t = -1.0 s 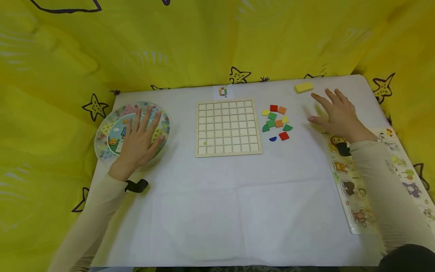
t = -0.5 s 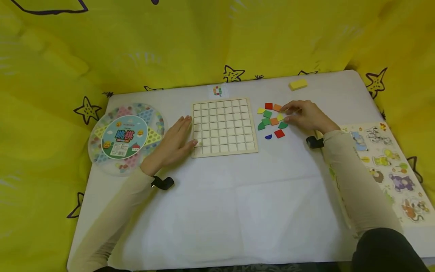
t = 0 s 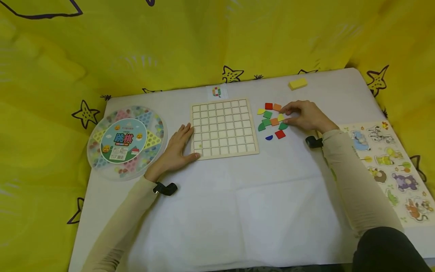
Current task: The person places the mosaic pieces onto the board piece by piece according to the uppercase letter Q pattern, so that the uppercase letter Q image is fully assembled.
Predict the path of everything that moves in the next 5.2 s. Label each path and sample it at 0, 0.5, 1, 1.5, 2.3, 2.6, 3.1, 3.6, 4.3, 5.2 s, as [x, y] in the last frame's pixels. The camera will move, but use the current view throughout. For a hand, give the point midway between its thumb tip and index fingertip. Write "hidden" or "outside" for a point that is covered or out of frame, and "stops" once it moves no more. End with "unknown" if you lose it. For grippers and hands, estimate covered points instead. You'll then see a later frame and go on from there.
yellow quarter-circle tile: [281, 117] [281, 118] [276, 112] [246, 111] [215, 111] [213, 111] stops
right hand: [286, 117] [286, 118] [281, 112] [252, 110] [220, 111] [218, 111] [217, 113] [216, 113] [217, 113] [257, 100]

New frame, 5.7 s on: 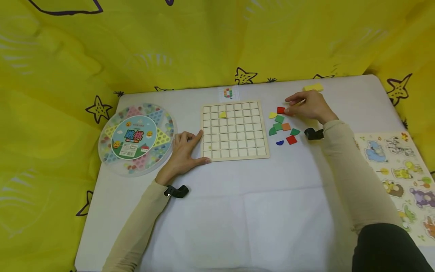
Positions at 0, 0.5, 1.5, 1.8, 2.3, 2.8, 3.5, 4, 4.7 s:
red square tile: [281, 110] [281, 110] [281, 108] [281, 103] [262, 106] [245, 108] [232, 113] stops
right hand: [288, 105] [286, 109] [287, 107] [284, 98] [267, 105] [249, 108] [237, 112] stops

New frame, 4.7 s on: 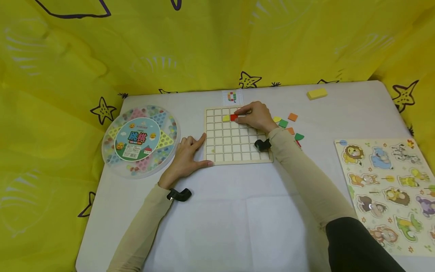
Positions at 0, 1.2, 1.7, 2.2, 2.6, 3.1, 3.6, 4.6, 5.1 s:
yellow quarter-circle tile: [277, 119] [277, 119] [277, 119] [275, 118] [276, 118] [275, 118] [273, 113] [256, 111] [245, 115]
right hand: [239, 117] [270, 114] [276, 119] [275, 118] [279, 118] [278, 119] [277, 114] [259, 111] [248, 116]

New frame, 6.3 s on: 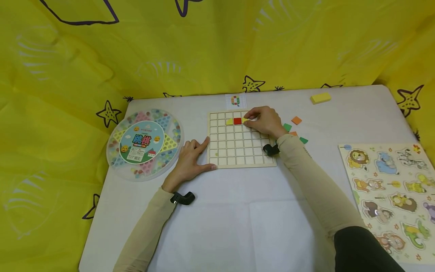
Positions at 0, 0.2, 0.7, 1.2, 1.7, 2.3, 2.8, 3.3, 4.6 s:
right hand: [249, 120] [249, 120] [250, 121] [250, 121] [249, 119] [248, 120] [249, 121] [249, 120] [289, 126]

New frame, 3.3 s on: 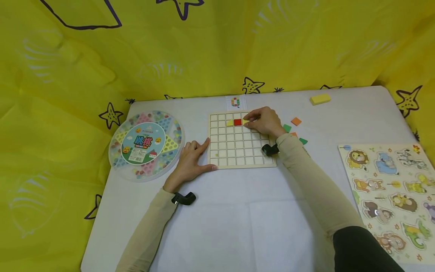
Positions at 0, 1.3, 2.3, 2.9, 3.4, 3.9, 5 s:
green square tile: [287, 128] [286, 127] [286, 122] [269, 123] [259, 124] [250, 126] [246, 128]
right hand: [249, 122] [289, 127] [287, 121] [273, 122] [265, 123] [256, 126] [253, 128]

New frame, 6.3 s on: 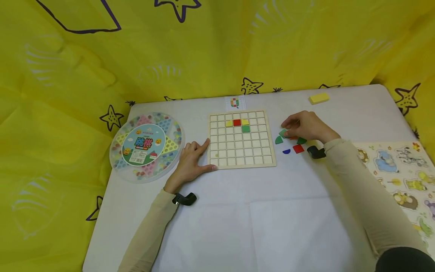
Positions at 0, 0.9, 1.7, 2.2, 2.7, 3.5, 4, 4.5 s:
green square tile: [283, 133] [282, 127] [266, 125] [255, 126] [249, 133] [247, 136] stops
right hand: [286, 131] [282, 127] [271, 125] [259, 126] [253, 132] [251, 136] stops

